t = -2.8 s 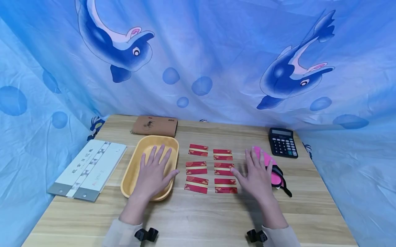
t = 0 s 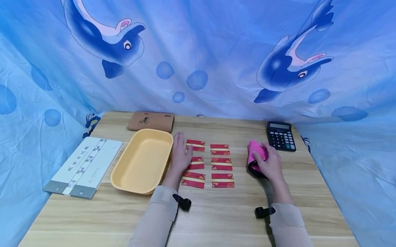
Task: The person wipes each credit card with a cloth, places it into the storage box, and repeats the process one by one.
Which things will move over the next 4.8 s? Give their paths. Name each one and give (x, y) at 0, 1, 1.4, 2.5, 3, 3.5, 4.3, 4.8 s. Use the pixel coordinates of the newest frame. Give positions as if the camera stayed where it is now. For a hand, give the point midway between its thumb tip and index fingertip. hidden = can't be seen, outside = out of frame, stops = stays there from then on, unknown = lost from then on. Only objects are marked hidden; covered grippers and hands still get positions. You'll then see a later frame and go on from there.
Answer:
pink cloth with black trim: (257, 156) (256, 157) (256, 157) (253, 155) (253, 154) (252, 154) (235, 150) (215, 152)
red and gold credit card: (196, 145) (196, 146) (195, 146) (200, 143) (203, 146) (202, 147) (207, 144) (218, 138)
left hand: (183, 138) (189, 143) (189, 146) (192, 142) (195, 146) (194, 146) (196, 143) (207, 144)
right hand: (256, 147) (255, 151) (255, 151) (248, 152) (251, 150) (252, 149) (234, 144) (210, 148)

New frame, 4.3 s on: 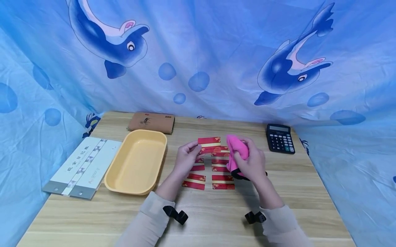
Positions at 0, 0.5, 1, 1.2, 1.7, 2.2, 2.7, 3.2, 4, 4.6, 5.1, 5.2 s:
pink cloth with black trim: (236, 152) (217, 152) (228, 149) (214, 153) (227, 150) (234, 149) (234, 150) (231, 150) (223, 153) (218, 152) (210, 156) (211, 156)
red and gold credit card: (209, 145) (220, 139) (214, 145) (220, 140) (211, 146) (201, 145) (186, 143) (195, 148) (209, 148) (209, 146) (219, 145) (219, 145)
left hand: (197, 144) (208, 145) (204, 145) (206, 146) (199, 145) (191, 148) (189, 146) (190, 140) (201, 145) stops
right hand: (235, 146) (212, 149) (221, 144) (210, 150) (222, 144) (230, 143) (230, 144) (227, 145) (218, 149) (214, 147) (205, 153) (206, 152)

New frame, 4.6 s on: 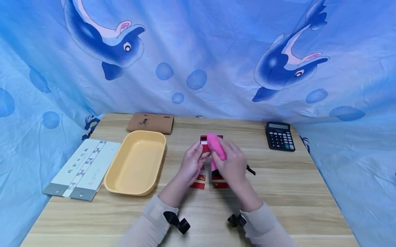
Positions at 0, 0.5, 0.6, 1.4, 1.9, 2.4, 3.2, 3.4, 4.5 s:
pink cloth with black trim: (216, 149) (208, 153) (209, 153) (218, 152) (234, 151) (240, 151) (242, 153) (240, 154) (238, 154)
red and gold credit card: (207, 144) (217, 143) (217, 143) (206, 146) (200, 145) (177, 130) (149, 137) (150, 141) (148, 148)
left hand: (201, 142) (202, 144) (201, 144) (198, 144) (186, 145) (162, 131) (132, 138) (133, 143) (135, 148)
right hand: (212, 144) (203, 150) (204, 149) (214, 146) (232, 143) (240, 143) (241, 144) (240, 145) (236, 146)

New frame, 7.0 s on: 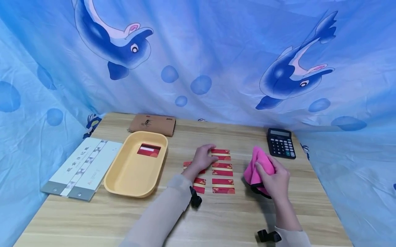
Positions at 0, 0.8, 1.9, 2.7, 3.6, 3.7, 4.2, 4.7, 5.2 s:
pink cloth with black trim: (259, 167) (257, 167) (254, 167) (250, 165) (216, 157) (217, 156) (213, 157) (233, 151) (237, 151)
red and gold credit card: (221, 154) (217, 154) (219, 146) (212, 144) (224, 143) (225, 143) (223, 142) (213, 147) (201, 146)
left hand: (214, 152) (211, 153) (208, 144) (200, 144) (210, 149) (210, 150) (209, 149) (199, 146) (198, 147)
right hand: (260, 159) (259, 160) (256, 160) (250, 158) (212, 154) (213, 153) (210, 153) (229, 144) (234, 145)

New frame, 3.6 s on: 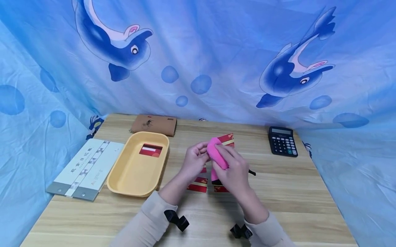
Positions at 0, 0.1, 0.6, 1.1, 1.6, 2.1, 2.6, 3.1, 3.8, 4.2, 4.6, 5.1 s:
pink cloth with black trim: (217, 155) (218, 155) (213, 155) (234, 149) (238, 149) (237, 150) (234, 152) (226, 155) (216, 156) (221, 154) (226, 151) (230, 150)
red and gold credit card: (225, 141) (225, 142) (223, 141) (214, 146) (202, 144) (197, 138) (204, 144) (207, 140) (223, 142) (221, 141) (215, 143) (215, 143)
left hand: (210, 148) (210, 149) (209, 148) (200, 145) (199, 146) (193, 137) (196, 144) (195, 144) (209, 153) (209, 152) stops
right hand: (212, 152) (214, 151) (211, 151) (230, 142) (235, 143) (234, 144) (231, 146) (222, 149) (212, 151) (217, 147) (219, 145) (224, 143)

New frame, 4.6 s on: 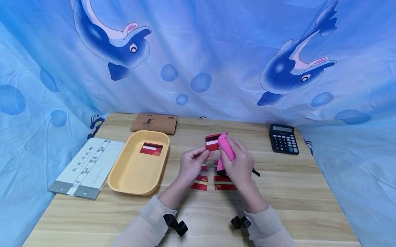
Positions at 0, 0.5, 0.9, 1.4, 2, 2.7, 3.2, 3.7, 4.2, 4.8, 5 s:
pink cloth with black trim: (226, 150) (230, 149) (217, 156) (234, 149) (243, 153) (248, 157) stops
red and gold credit card: (215, 141) (215, 142) (226, 143) (213, 144) (191, 135) (153, 133) (151, 145) (151, 149) (153, 150) (159, 153) (159, 153)
left hand: (206, 150) (206, 150) (210, 154) (199, 148) (177, 138) (139, 134) (135, 143) (136, 147) (135, 145) (151, 136) (161, 138)
right hand: (219, 143) (224, 141) (213, 149) (230, 142) (239, 144) (244, 148) stops

